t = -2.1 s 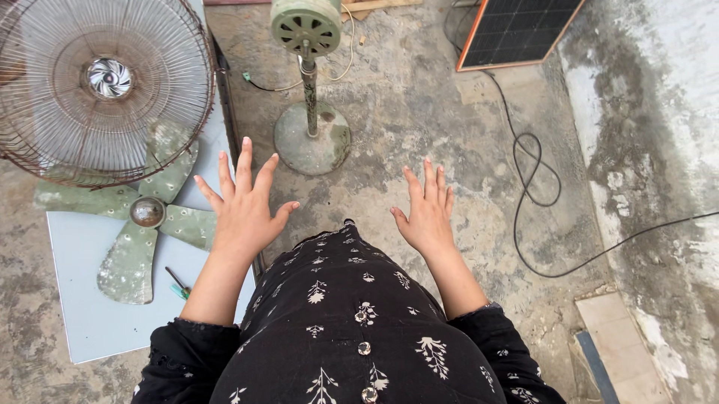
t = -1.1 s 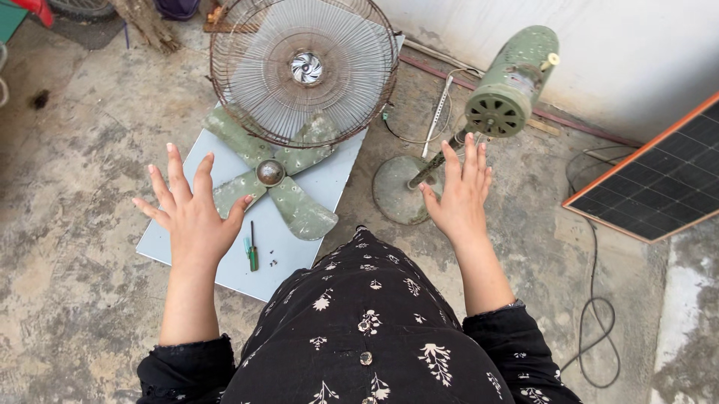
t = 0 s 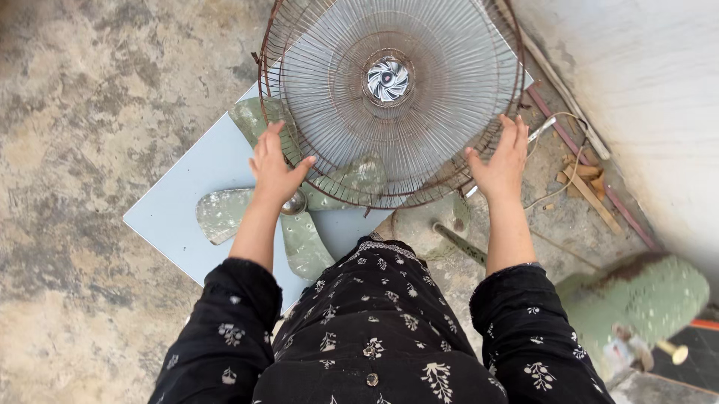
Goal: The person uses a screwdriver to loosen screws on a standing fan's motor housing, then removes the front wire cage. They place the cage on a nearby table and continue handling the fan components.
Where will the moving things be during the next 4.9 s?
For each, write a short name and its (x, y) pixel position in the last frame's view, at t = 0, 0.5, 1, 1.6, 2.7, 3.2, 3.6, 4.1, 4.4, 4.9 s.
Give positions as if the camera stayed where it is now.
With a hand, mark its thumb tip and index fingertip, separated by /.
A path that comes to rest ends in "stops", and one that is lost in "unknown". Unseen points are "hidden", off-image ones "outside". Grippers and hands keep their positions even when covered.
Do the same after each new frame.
rusty wire fan cage with open center: (390, 88) (392, 81) (393, 85) (394, 81) (307, 231) outside outside outside outside (629, 403)
left hand: (313, 163)/(277, 122) (299, 127)/(260, 96) (292, 104)/(255, 86) (283, 104)/(240, 89) (120, 288)/(27, 279) (123, 388)/(4, 382) outside/(159, 374) (466, 368)/(422, 314) (475, 325)/(435, 275) (459, 269)/(435, 242)
right hand: (469, 152)/(505, 117) (486, 112)/(519, 77) (496, 89)/(535, 51) (513, 79)/(569, 57) (553, 256)/(662, 235) outside outside outside outside outside

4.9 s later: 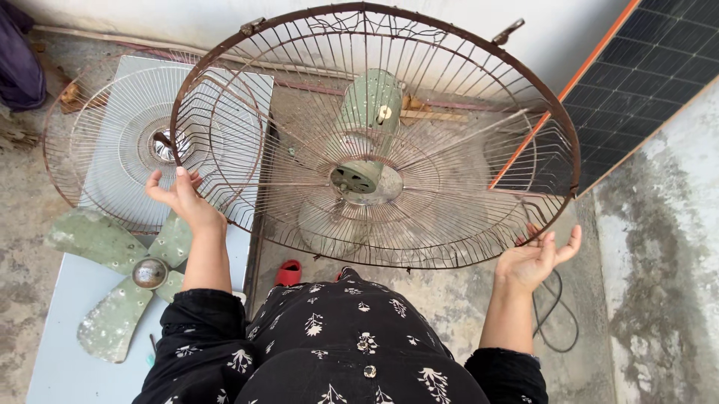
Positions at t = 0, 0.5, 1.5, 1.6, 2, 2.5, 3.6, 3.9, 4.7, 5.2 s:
rusty wire fan cage with open center: (368, 159) (345, 172) (348, 156) (348, 154) (349, 155) (346, 155) (338, 150) (330, 148) (318, 152) (328, 150)
left hand: (178, 172)/(157, 171) (150, 169)/(140, 170) (210, 147)/(163, 129) (209, 145)/(163, 128) (209, 138)/(168, 126) (195, 135)/(165, 124) (251, 92)/(219, 60) (230, 59)/(228, 30) (213, 76)/(214, 72) (217, 89)/(215, 100)
right hand: (552, 236)/(579, 230) (527, 263)/(547, 256) (510, 241)/(542, 244) (501, 233)/(540, 238) (469, 211)/(527, 218) (472, 193)/(551, 206) (493, 120)/(496, 120) (488, 130)/(488, 128) (480, 168)/(479, 159) (481, 182)/(478, 175)

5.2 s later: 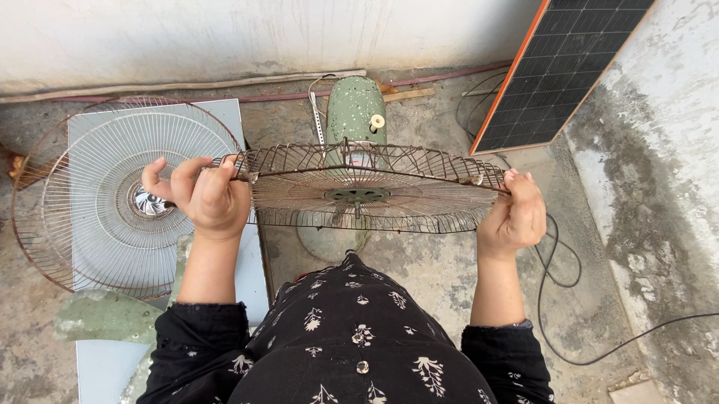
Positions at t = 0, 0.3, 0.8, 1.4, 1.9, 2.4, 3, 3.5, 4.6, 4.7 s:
rusty wire fan cage with open center: (357, 189) (363, 177) (366, 173) (378, 176) (381, 178) (395, 175) (454, 175) (454, 172) (466, 161) (467, 162)
left hand: (225, 153)/(232, 169) (226, 156)/(224, 171) (223, 161)/(214, 176) (256, 182)/(225, 185) (413, 218)/(402, 196) (427, 212)/(404, 178) (437, 188)/(377, 180) (485, 183)/(473, 206) (488, 177)/(508, 213) (486, 177)/(509, 212)
right hand: (510, 181)/(508, 176) (508, 167)/(505, 162) (500, 168)/(500, 165) (491, 196)/(491, 191) (480, 214)/(483, 200) (484, 214)/(491, 184) (521, 232)/(521, 188) (512, 235)/(527, 186) (461, 153)/(443, 131) (435, 132)/(420, 107)

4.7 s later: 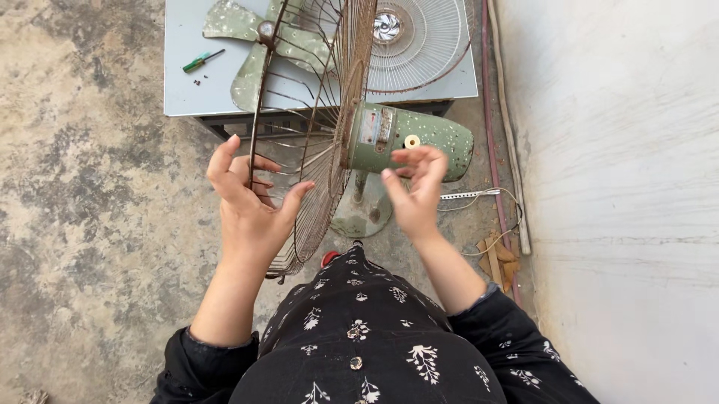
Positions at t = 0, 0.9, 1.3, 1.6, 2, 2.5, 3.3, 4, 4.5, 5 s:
rusty wire fan cage with open center: (315, 132) (331, 96) (330, 98) (330, 99) (333, 96) (331, 107) (326, 110) (326, 109) (341, 99) (341, 100)
left hand: (308, 183)/(235, 139) (316, 166)/(233, 149) (324, 167)/(246, 164) (330, 169)/(258, 173) (343, 175)/(265, 178) (335, 199)/(248, 209) (314, 237)/(233, 243) (317, 266)/(241, 253) (328, 231)/(225, 222) (375, 130)/(268, 79)
right hand: (386, 173)/(413, 150) outside outside outside outside outside outside (293, 83)/outside outside outside

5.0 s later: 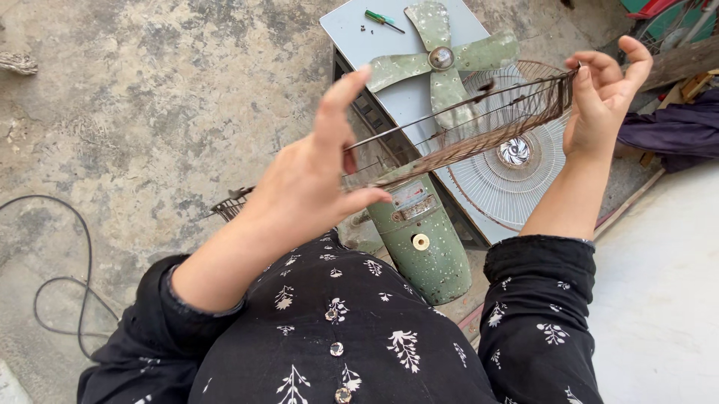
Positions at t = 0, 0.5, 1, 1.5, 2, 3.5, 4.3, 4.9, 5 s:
rusty wire fan cage with open center: (404, 151) (395, 140) (392, 138) (393, 143) (372, 147) (379, 155) (406, 149) (396, 148) (389, 148)
left hand: (388, 198)/(355, 72) (451, 155)/(465, 8) (304, 212)/(265, 90) (299, 184)/(251, 121) (328, 151)/(309, 75) (291, 176)/(268, 142) (271, 181)/(254, 142) (267, 195)/(252, 160) (268, 192)/(254, 157)
right hand: (577, 68)/(628, 42) (453, 113)/(497, 46) (542, 57)/(574, 29) (567, 64)/(599, 27) (578, 68)/(637, 36) (462, 81)/(511, 26) (440, 103)/(504, 32) (422, 98)/(476, 23) (423, 95)/(475, 18)

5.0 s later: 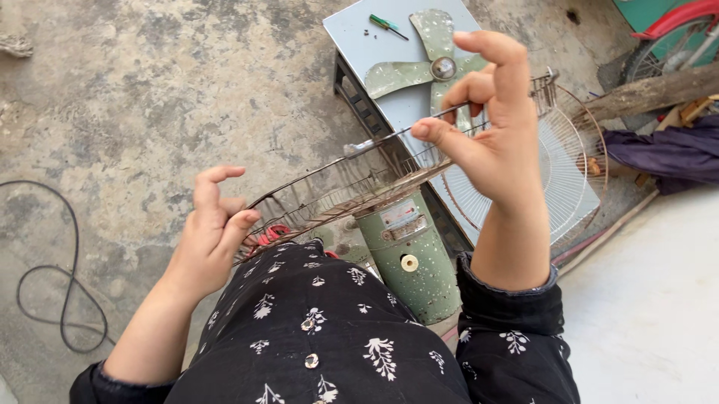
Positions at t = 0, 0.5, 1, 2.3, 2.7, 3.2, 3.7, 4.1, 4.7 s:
rusty wire fan cage with open center: (376, 174) (366, 181) (367, 175) (368, 178) (366, 184) (378, 193) (387, 195) (376, 193) (377, 190)
left hand: (250, 209)/(238, 172) (263, 204)/(246, 167) (271, 201)/(251, 174) (275, 216)/(284, 199) (268, 221)/(306, 200) (328, 192)/(354, 181) (351, 214)/(370, 186) (345, 191)/(364, 181) (348, 194)/(363, 183)
right hand: (413, 124)/(469, 54) (434, 124)/(484, 51) (435, 110)/(475, 22) (409, 129)/(447, 43) (400, 164)/(445, 103) (362, 199)/(448, 143) (363, 194)/(435, 183) (351, 224)/(410, 218) (378, 237)/(442, 257)

